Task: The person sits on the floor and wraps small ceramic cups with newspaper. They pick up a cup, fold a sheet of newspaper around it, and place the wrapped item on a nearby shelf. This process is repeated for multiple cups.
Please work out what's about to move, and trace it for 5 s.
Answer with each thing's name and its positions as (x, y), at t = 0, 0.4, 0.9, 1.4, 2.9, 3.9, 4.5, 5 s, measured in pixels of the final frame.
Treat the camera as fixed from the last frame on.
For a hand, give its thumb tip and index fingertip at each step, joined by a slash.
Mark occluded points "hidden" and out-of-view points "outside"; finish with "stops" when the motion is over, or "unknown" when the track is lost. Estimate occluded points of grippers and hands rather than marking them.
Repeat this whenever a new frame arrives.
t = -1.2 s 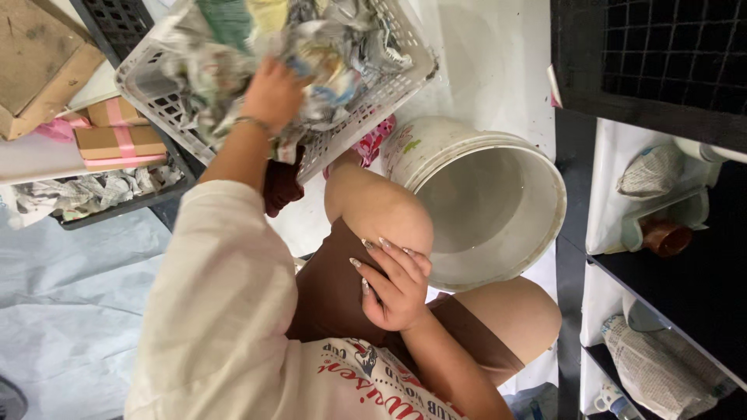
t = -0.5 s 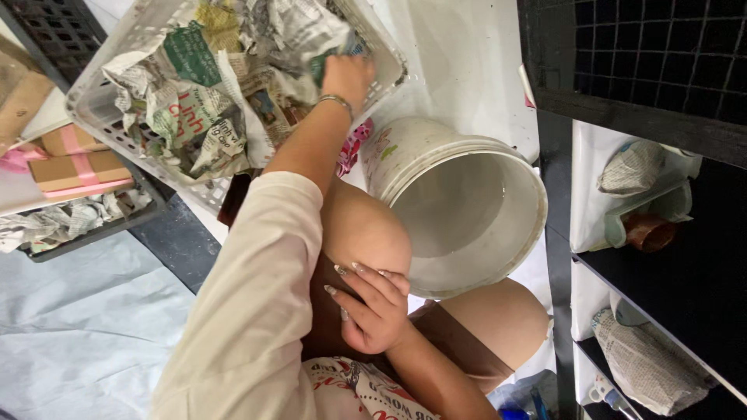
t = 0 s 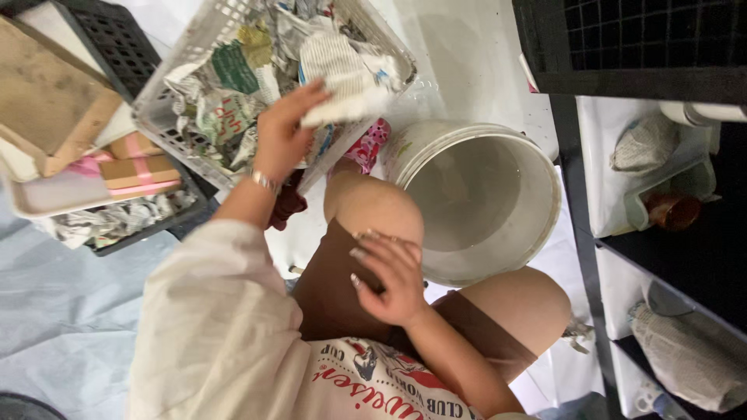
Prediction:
newspaper sheet with blue print: (348, 77) (421, 266) (443, 320) (433, 333) (402, 324) (405, 405) (432, 321) (413, 293)
crumpled newspaper scrap: hidden hidden hidden hidden (411, 265) (408, 305) (293, 93) (316, 190)
left hand: (307, 128)/(326, 94) (374, 320)/(377, 312) (412, 347)/(412, 342) (367, 332)/(376, 306) (284, 302)/(295, 295) (386, 329)/(397, 327) (317, 136)/(307, 111) (375, 314)/(365, 258)
right hand: (364, 276)/(362, 250) (436, 297)/(464, 258) (448, 350)/(461, 342) (437, 387)/(478, 365) (600, 389)/(602, 363) (503, 399)/(467, 319) (452, 321)/(448, 302) (442, 311)/(442, 296)

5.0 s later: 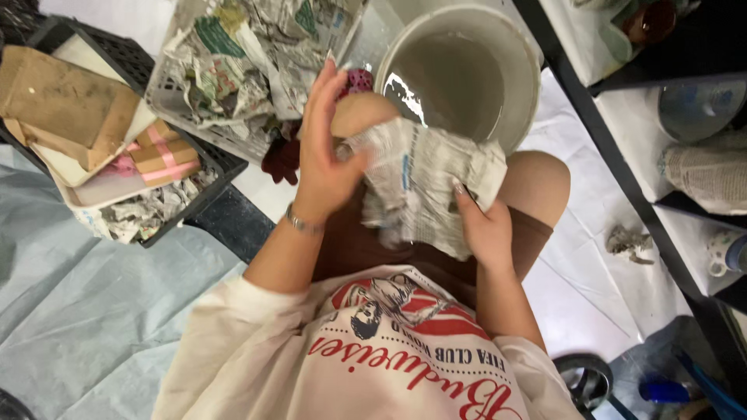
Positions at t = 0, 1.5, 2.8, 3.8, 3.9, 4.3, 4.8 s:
newspaper sheet with blue print: (426, 187) (389, 192) (519, 249) (360, 200) (360, 199) (361, 201) (366, 204)
left hand: (368, 146)/(342, 84) (337, 191)/(319, 154) (476, 245)/(484, 171) (403, 212)/(406, 167) (405, 211)/(401, 165) (374, 196)/(368, 165) (390, 203)/(386, 160)
right hand: (459, 193)/(457, 184) (445, 186)/(445, 173) (578, 268)/(583, 265) (375, 213)/(372, 190) (363, 193)/(354, 164) (375, 178)/(366, 147) (409, 142)/(426, 136)

